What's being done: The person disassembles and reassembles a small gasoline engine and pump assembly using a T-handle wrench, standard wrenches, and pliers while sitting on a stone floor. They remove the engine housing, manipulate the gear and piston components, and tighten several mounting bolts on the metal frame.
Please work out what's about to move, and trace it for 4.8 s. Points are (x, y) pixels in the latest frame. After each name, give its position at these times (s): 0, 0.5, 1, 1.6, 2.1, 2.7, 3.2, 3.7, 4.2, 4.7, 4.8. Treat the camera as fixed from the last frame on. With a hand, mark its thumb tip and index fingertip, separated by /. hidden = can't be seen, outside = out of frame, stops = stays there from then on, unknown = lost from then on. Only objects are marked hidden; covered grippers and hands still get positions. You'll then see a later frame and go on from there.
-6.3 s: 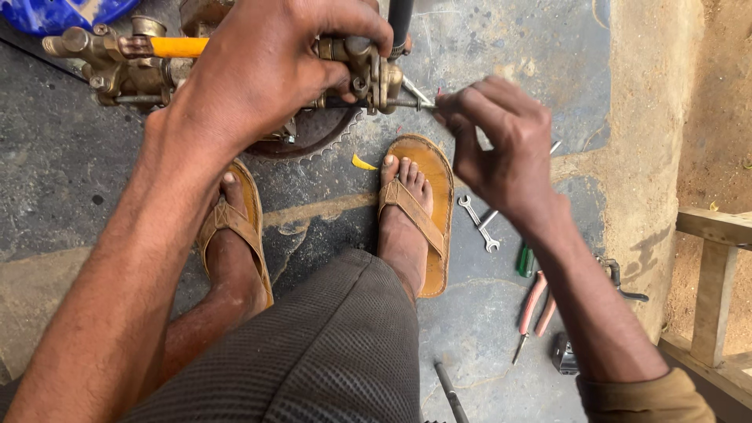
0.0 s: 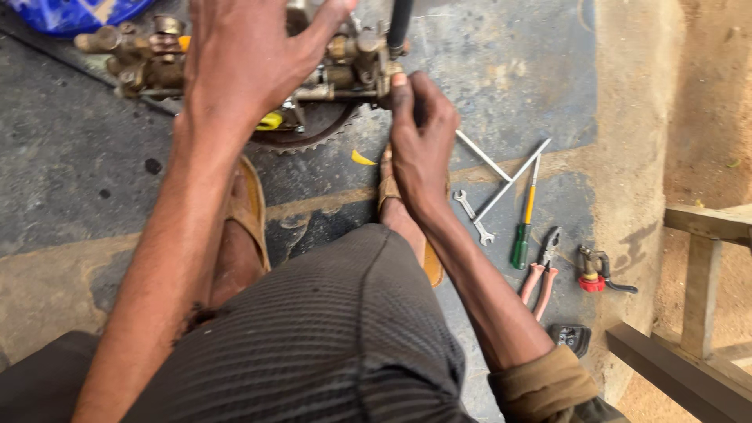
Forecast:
metal pump assembly with gear base: hidden (308, 80) (304, 61) (232, 18) (236, 27) (239, 20) (246, 22) (249, 16) (242, 20) (234, 30) (237, 42)
T-handle socket wrench: (482, 155) (467, 141) (553, 106) outside hidden hidden hidden hidden hidden hidden outside
right hand: (399, 76)/(394, 112) (497, 179)/(506, 157) (629, 103)/(599, 99) unknown

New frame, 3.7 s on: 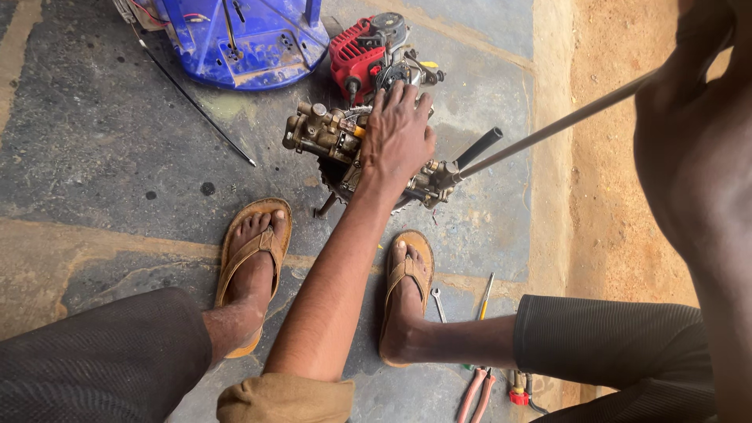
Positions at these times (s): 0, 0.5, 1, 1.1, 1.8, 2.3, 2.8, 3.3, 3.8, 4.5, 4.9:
metal pump assembly with gear base: (355, 150) (351, 151) (346, 155) (346, 161) (392, 176) (403, 182) stops
T-handle socket wrench: (570, 121) (546, 108) (553, 119) (556, 122) (555, 136) (445, 297) (578, 137) (632, 111) (611, 126) (598, 124) (591, 129)
left hand: (425, 127)/(423, 93) (425, 132)/(423, 96) (420, 133)/(422, 96) (421, 132)/(420, 94) (418, 132)/(418, 91) (438, 142)/(441, 99) (431, 136)/(429, 92) (429, 138)/(427, 94) (429, 139)/(426, 98) stops
right hand: (699, 41)/(684, 58) (676, 37)/(657, 54) (676, 71)/(660, 91) (679, 81)/(662, 102) (695, 119)/(661, 148) (697, 117)/(654, 154) (712, 130)/(660, 170) (730, 75)/(669, 134) (700, 90)/(662, 88) (717, 43)/(650, 106) (664, 85)/(667, 58)

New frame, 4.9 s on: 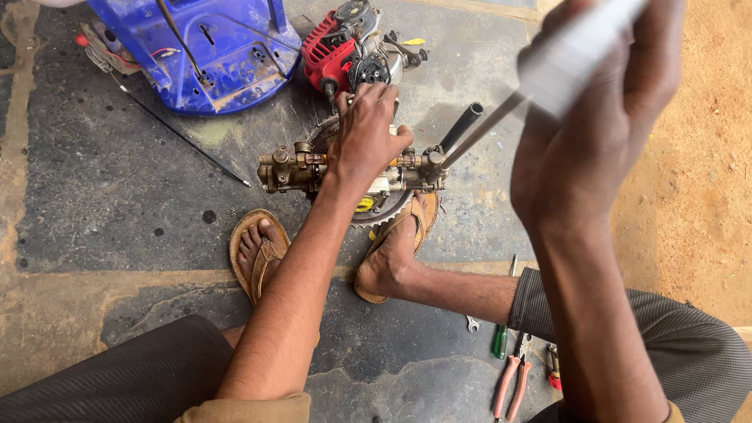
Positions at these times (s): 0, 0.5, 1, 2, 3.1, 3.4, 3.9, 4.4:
T-handle socket wrench: (505, 108) (531, 102) (533, 87) (492, 62) (480, 45) (474, 43) (466, 58) (467, 64)
left hand: (405, 131)/(393, 94) (408, 131)/(397, 92) (405, 130)/(393, 87) (399, 127)/(392, 91) (398, 129)/(390, 94) (398, 128)/(386, 90) (393, 120)/(389, 85) (391, 123)/(389, 93)
right hand: (575, 41)/(578, 6) outside outside outside outside/(554, 7) outside/(547, 37) outside/(590, 44) outside/(559, 27)

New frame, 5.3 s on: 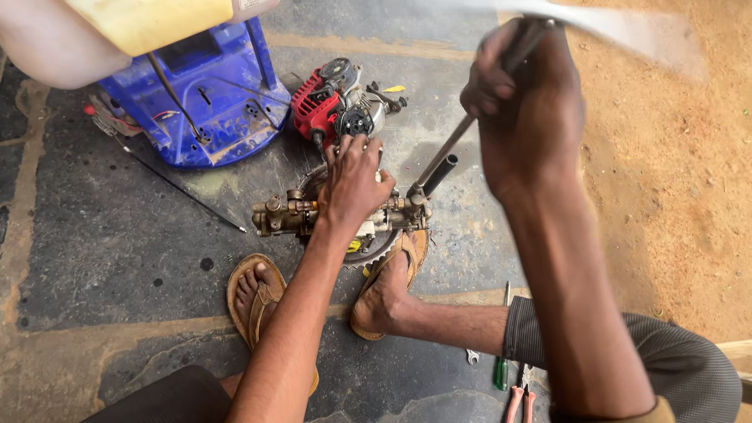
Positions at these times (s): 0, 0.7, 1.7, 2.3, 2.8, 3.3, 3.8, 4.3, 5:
metal pump assembly with gear base: (371, 219) (369, 220) (372, 217) (358, 216) (317, 210) stops
T-handle socket wrench: (470, 118) (475, 120) (453, 114) (462, 85) (342, 86) (306, 93) (295, 86) (307, 91) (311, 85)
left hand: (381, 172)/(376, 144) (382, 175)/(375, 144) (380, 171)/(376, 141) (381, 150)/(369, 125) (215, 156)/(240, 153) (245, 190)/(251, 172) (236, 188)/(252, 189) stops
right hand: (548, 28)/(511, 30) (576, 17)/(520, 68) (542, 8)/(483, 64) outside outside outside outside outside outside

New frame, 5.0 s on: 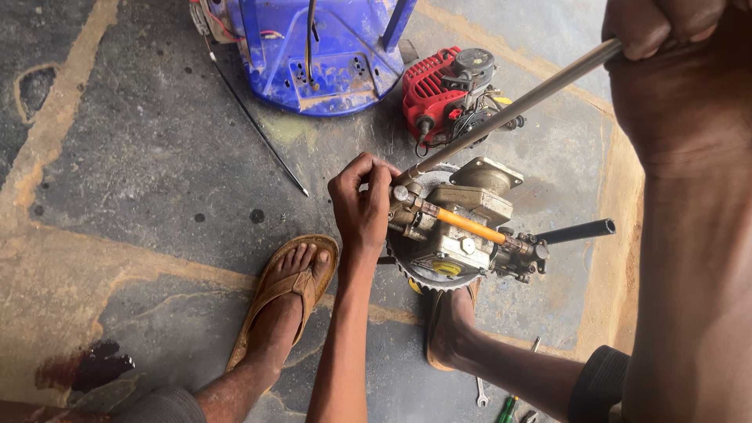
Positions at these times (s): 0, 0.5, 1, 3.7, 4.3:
metal pump assembly with gear base: (461, 228) (458, 228) (459, 225) (428, 234) (428, 230)
T-handle socket wrench: (535, 96) (528, 95) (526, 79) (515, 149) (686, 187)
left hand: (380, 164)/(395, 177) (378, 163)/(394, 177) (378, 161)/(393, 173) (487, 281)/(481, 229) (500, 279)/(493, 231)
right hand: outside outside/(735, 29) (751, 16)/(731, 72) (583, 68)/(581, 76) outside/(738, 73)

